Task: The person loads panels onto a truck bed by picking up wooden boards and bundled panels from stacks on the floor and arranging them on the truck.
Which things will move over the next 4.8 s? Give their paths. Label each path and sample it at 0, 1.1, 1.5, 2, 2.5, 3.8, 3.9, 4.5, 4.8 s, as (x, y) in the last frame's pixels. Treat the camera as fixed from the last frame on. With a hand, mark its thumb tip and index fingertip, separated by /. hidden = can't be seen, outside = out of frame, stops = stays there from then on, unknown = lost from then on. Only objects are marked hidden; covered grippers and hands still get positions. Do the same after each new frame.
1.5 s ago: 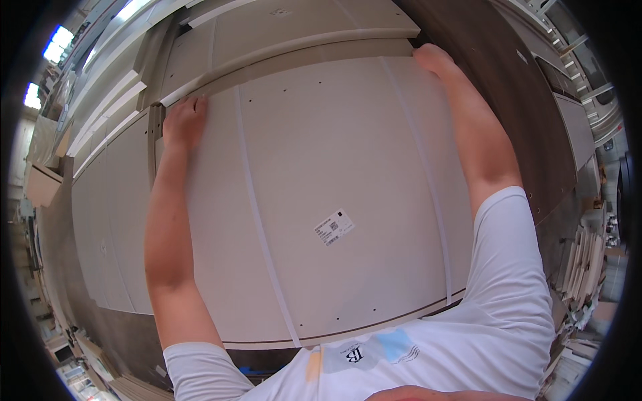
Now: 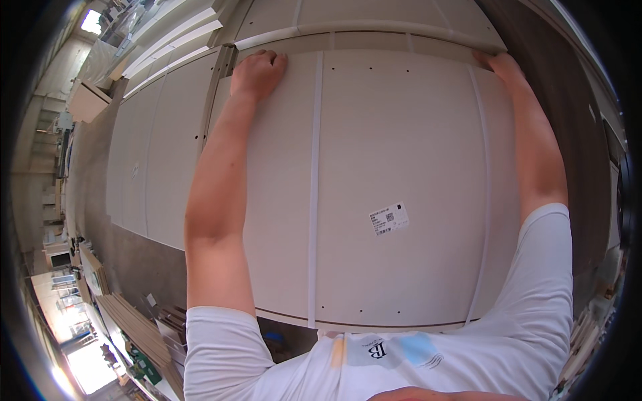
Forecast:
beige strapped panel bundle: (373, 180) (347, 182) (366, 186) (360, 183) (360, 192) (354, 189) (347, 186) (362, 161) (372, 148)
left hand: (285, 54)/(279, 58) (250, 60)/(235, 64) (263, 58)/(245, 62) (258, 64)/(244, 68) (280, 46)/(249, 36) (269, 52)/(253, 57) (261, 46)/(249, 41) (332, 324)/(318, 300) (318, 311)/(306, 281)
right hand: (477, 54)/(493, 57) (467, 51)/(484, 57) (480, 59)/(495, 62) (477, 59)/(496, 66) (478, 60)/(499, 69) (481, 65)/(499, 73) (477, 56)/(494, 65) (497, 51)/(505, 62) (470, 233)/(474, 223)

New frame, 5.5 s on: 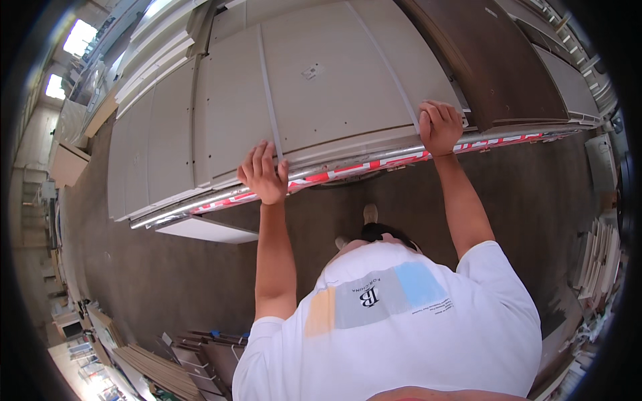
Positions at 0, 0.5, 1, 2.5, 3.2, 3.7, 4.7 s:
beige strapped panel bundle: (311, 80) (307, 79) (308, 77) (219, 105) stops
brown strapped panel bundle: (231, 363) (231, 363) (231, 363) (231, 363) (231, 363) (231, 363) outside
left hand: (287, 158)/(275, 145) (246, 158)/(244, 150) (251, 162)/(247, 154) (373, 355)/(376, 353) (369, 354)/(373, 350) (387, 368)/(392, 364) (286, 399)/(291, 392)
right hand: (430, 114)/(428, 108) (427, 116)/(426, 110) (431, 112)/(429, 108) (348, 286)/(340, 280) (284, 324)/(286, 317) (281, 343)/(287, 335) (269, 345)/(284, 335)

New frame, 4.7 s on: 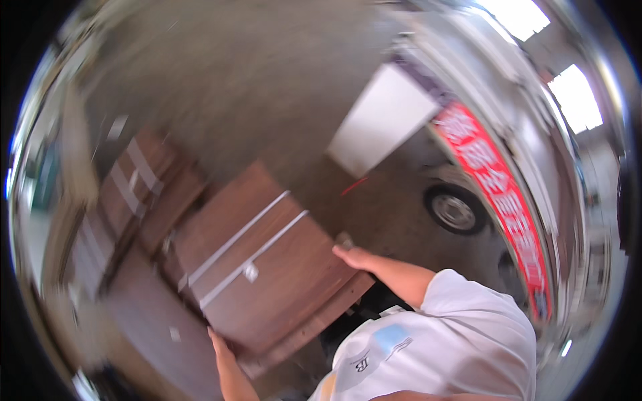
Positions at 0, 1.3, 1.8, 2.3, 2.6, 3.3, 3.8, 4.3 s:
brown strapped panel bundle: (259, 261) (499, 181) (534, 174) (572, 186) (571, 182) (570, 177) (564, 176) (564, 187)
left hand: (211, 326)/(220, 322) (379, 237)/(383, 239) (471, 154)/(471, 159) (543, 184)/(546, 165) (543, 193)/(548, 175) (544, 184)/(547, 166) (493, 236)/(493, 225) (395, 329)/(391, 330)
right hand: (337, 246)/(346, 252) (525, 271)/(517, 272) (538, 259)/(531, 261) (561, 238)/(568, 236) (553, 237)/(566, 230) (553, 228)/(567, 221) (553, 227)/(566, 221) (504, 233)/(501, 222)

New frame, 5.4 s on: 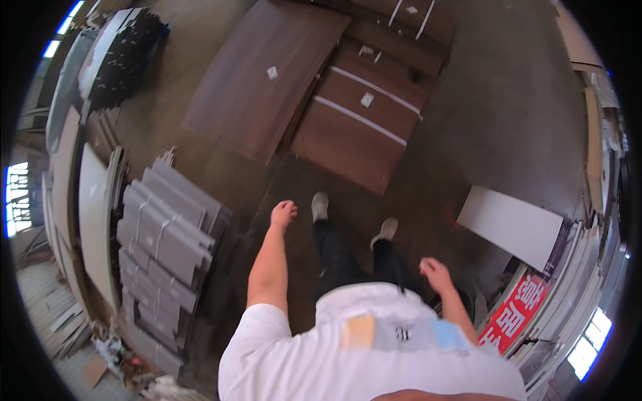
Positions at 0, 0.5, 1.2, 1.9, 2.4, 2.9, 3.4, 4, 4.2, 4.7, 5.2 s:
brown wooden panel: (266, 75) (272, 72) (313, 136) outside outside outside (461, 391) outside outside outside outside
left hand: (299, 201)/(301, 201) (266, 150)/(267, 152) (297, 226)/(294, 217) (262, 180)/(271, 180) (373, 219)/(375, 228) (463, 278)/(458, 281) (484, 341)/(478, 340) outside outside outside outside
right hand: (427, 267)/(426, 264) (379, 264)/(383, 261) (394, 219)/(385, 227) (423, 295)/(412, 302) (402, 388)/(395, 380) outside/(390, 398) outside outside outside outside outside

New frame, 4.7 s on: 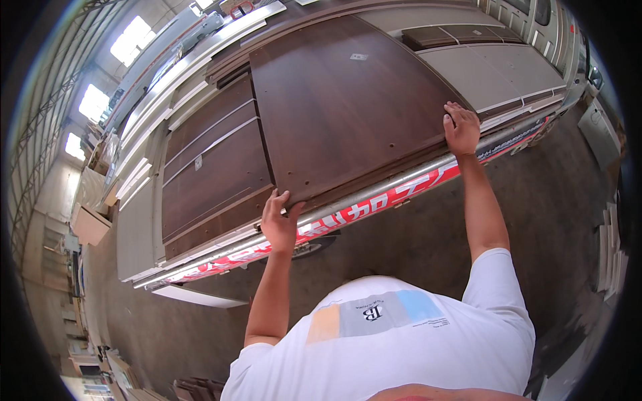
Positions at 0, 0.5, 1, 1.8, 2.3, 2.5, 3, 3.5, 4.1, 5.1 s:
brown wooden panel: (346, 95) (341, 101) (302, 110) stops
left hand: (301, 203)/(287, 196) (298, 204)/(282, 194) (348, 364)/(346, 360) outside/(350, 399) outside outside outside outside outside outside
right hand: (449, 114)/(449, 106) (448, 112)/(445, 103) (412, 175)/(417, 160) (295, 353)/(301, 347) (246, 387)/(251, 384) (249, 390)/(254, 387) outside outside outside outside

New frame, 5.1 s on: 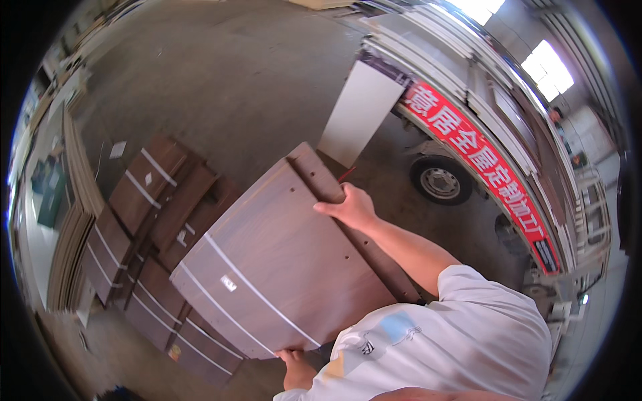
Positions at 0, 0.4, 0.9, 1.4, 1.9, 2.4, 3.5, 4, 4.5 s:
long brown strapped panel bundle: (276, 266) (297, 229) (410, 161) (435, 85) (422, 69) (448, 49) (462, 33) (449, 47) (459, 43)
left hand: (276, 344)/(286, 338) (247, 323)/(255, 315) (285, 224)/(290, 219) (338, 111)/(339, 112) (375, 45)/(377, 51) (392, 43)/(394, 53) (386, 26)/(382, 27) (392, 30)/(391, 31) (388, 122)/(383, 120)
right hand: (319, 212)/(339, 196) (427, 189)/(424, 185) (507, 171)/(502, 165) (514, 143)/(508, 136) (506, 74)/(506, 80) (469, 103)/(478, 92) stops

